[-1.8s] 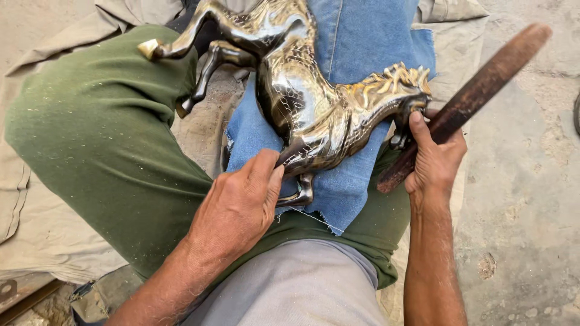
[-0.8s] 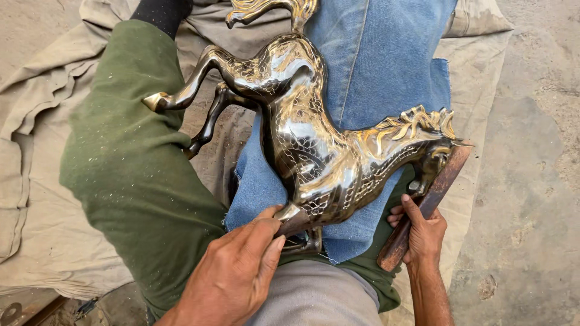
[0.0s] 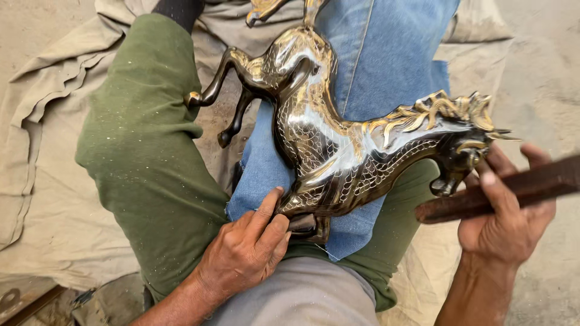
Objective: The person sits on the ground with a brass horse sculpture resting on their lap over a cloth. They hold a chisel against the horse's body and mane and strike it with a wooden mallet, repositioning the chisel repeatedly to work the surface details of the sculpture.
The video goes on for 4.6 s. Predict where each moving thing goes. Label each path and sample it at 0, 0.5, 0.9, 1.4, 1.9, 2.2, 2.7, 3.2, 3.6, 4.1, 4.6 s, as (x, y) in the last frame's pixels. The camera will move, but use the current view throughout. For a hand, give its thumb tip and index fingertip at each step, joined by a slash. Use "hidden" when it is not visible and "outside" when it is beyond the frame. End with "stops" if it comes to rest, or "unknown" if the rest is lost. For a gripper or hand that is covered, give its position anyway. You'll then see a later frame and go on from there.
brass horse sculpture: (313, 134) (313, 128) (316, 127) (326, 146) (357, 125) (380, 124) stops
wooden mallet stick: (512, 192) (530, 132) (522, 123) (469, 179) (467, 205) (456, 227) (462, 237) (453, 226) (455, 236) (408, 227) (418, 213)
small metal chisel: (297, 225) (288, 124) (279, 31) (288, 16) (362, 93) (414, 147) (419, 179) (409, 184) (412, 194) (405, 205) (419, 185)
left hand: (285, 233)/(280, 218) (317, 189)/(320, 163) (268, 56)/(254, 39) (284, 38)/(284, 14) (349, 12)/(333, 24) (417, 169)/(402, 156) (399, 188)/(428, 170) (391, 188)/(427, 172) (399, 189)/(427, 189) (396, 194)/(399, 199) (389, 181)/(404, 175)
right hand: (482, 183)/(516, 156) (473, 141)/(498, 116) (461, 144)/(480, 129) (420, 186)/(439, 175) (410, 205)/(432, 200) (426, 237)/(444, 219) (406, 261)/(432, 240) (406, 256)/(425, 237) (394, 246)/(414, 237) (362, 246)/(379, 241) (390, 245)/(402, 235)

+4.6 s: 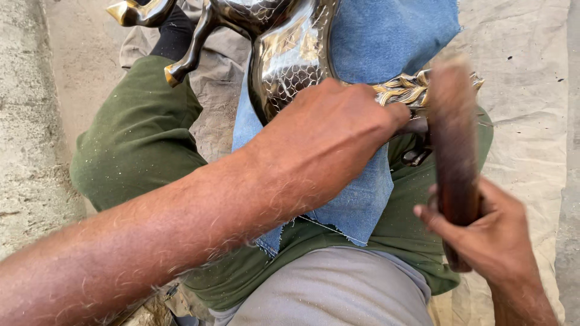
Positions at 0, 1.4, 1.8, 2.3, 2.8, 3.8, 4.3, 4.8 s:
wooden mallet stick: (455, 163) (514, 129) (464, 170) (484, 189) (493, 221) (485, 123) (553, 206) (545, 189)
small metal chisel: (406, 125) (369, 108) (393, 141) (399, 170) (397, 181) (362, 117) (372, 125) (387, 131)
left hand: (366, 131)/(386, 119) (355, 140)/(378, 92) (369, 133)/(394, 128) (396, 165)/(376, 159) (389, 168)/(373, 163) (338, 149)/(360, 108) (346, 149)/(382, 99) (346, 140)/(392, 114)
right hand: (425, 209)/(439, 195) (485, 200)/(505, 177) (434, 215)/(449, 207) (397, 210)/(420, 202) (391, 213)/(405, 210) (478, 190)/(505, 179) (496, 201)/(532, 178) (460, 214)/(486, 202)

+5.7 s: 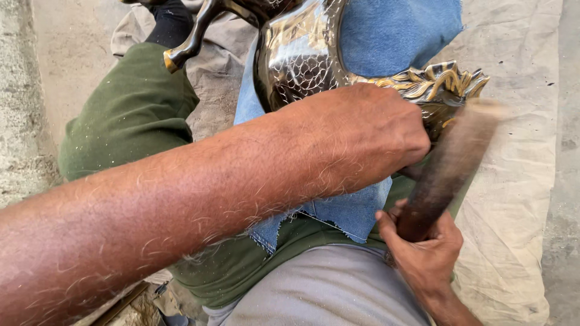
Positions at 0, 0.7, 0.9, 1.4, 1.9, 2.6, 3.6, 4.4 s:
wooden mallet stick: (444, 179) (508, 195) (529, 179) (556, 115) (546, 205) (514, 187) (492, 200) (559, 127)
small metal chisel: (406, 171) (414, 144) (400, 124) (372, 114) (389, 120) (404, 146) (411, 162) (367, 125)
left hand: (393, 161)/(377, 157) (387, 142)/(409, 137) (364, 131)/(401, 108) (345, 141)/(375, 101) (362, 135)/(399, 100) (382, 140)/(410, 135) (397, 155)/(393, 154) (341, 149)/(371, 109)
right hand: (385, 216)/(407, 207) (422, 207)/(436, 198) (451, 208)/(467, 198) (481, 193)/(513, 185) (488, 209)/(520, 195) (416, 217)/(436, 206) (399, 217)/(419, 213) (480, 196)/(508, 204)

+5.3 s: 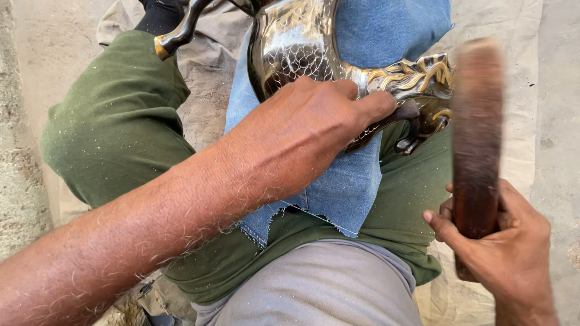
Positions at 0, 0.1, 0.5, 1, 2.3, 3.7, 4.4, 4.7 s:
wooden mallet stick: (477, 154) (522, 184) (507, 191) (452, 179) (544, 126) (458, 174) (467, 187) (433, 178)
small metal chisel: (385, 118) (383, 118) (395, 142) (392, 172) (364, 120) (389, 139) (388, 177) (385, 179)
left hand: (350, 127)/(379, 104) (351, 126)/(379, 102) (371, 139)/(397, 130) (379, 159)/(363, 156) (327, 137)/(363, 104) (349, 141)/(386, 125) (383, 172)/(362, 160) (378, 167)/(360, 160)
right hand: (434, 216)/(456, 193) (443, 213)/(469, 192) (419, 215)/(434, 207) (374, 210)/(395, 203) (464, 193)/(483, 189) (431, 223)/(449, 208) (376, 207)/(398, 200) (372, 208)/(389, 203)

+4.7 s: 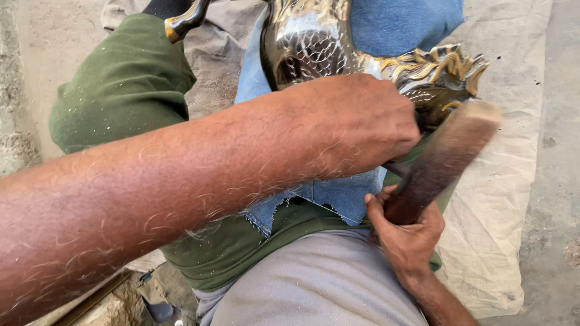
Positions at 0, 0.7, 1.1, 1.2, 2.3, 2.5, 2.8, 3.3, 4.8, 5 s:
wooden mallet stick: (439, 170) (515, 198) (497, 112) (556, 155) (487, 163) (478, 182) (480, 181) (491, 215) (532, 119) (542, 133)
small metal chisel: (393, 168) (395, 119) (365, 113) (362, 112) (392, 124) (400, 140) (400, 148) (391, 179) (362, 55) (363, 61)
left hand: (387, 155)/(369, 148) (346, 126)/(385, 106) (341, 136)/(362, 104) (342, 136)/(361, 101) (356, 130)/(395, 108) (350, 139)/(392, 129) (381, 139)/(404, 142) (374, 155)/(362, 153) (353, 81)/(373, 30) (353, 90)/(375, 42)
right hand: (376, 199)/(393, 194) (450, 187)/(467, 180) (471, 182)/(492, 181) (476, 176)/(483, 189) (441, 214)/(467, 197) (424, 218)/(441, 215) (405, 203)/(420, 200) (381, 195)/(400, 191) (467, 168)/(494, 143) (481, 163)/(515, 137)

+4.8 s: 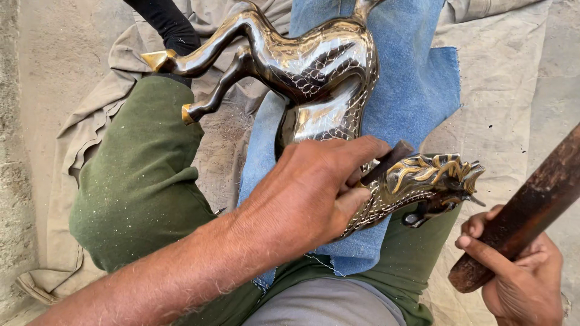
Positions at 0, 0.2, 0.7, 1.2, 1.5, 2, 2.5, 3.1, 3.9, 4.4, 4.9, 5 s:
wooden mallet stick: (526, 206) (534, 218) (541, 138) (530, 236) (516, 243) (526, 247) (541, 221) (492, 190) (492, 116) (562, 240) (510, 246) (542, 267)
small metal chisel: (377, 169) (378, 175) (371, 173) (410, 192) (424, 222) (414, 189) (422, 184) (397, 179) (361, 173) (398, 189) (418, 222) (419, 226)
left hand: (367, 191)/(388, 148) (367, 199)/(390, 160) (366, 200)/(385, 150) (366, 198)/(412, 180) (400, 217)/(419, 217) (394, 190)/(435, 176) (388, 185)/(421, 171) (373, 185)/(404, 163) (357, 197)/(362, 150) (366, 198)/(403, 176) (407, 212)/(428, 218) (410, 220)/(426, 225)
right hand: (464, 242)/(489, 222) (477, 237)/(509, 218) (510, 217)/(521, 203) (472, 249)/(490, 233) (434, 263)/(451, 253) (441, 261)/(468, 249) (469, 257)/(487, 243) (485, 243)/(497, 224) (551, 193)/(559, 180) (509, 245)/(521, 246) (441, 269)/(452, 264) (443, 272)/(462, 269)

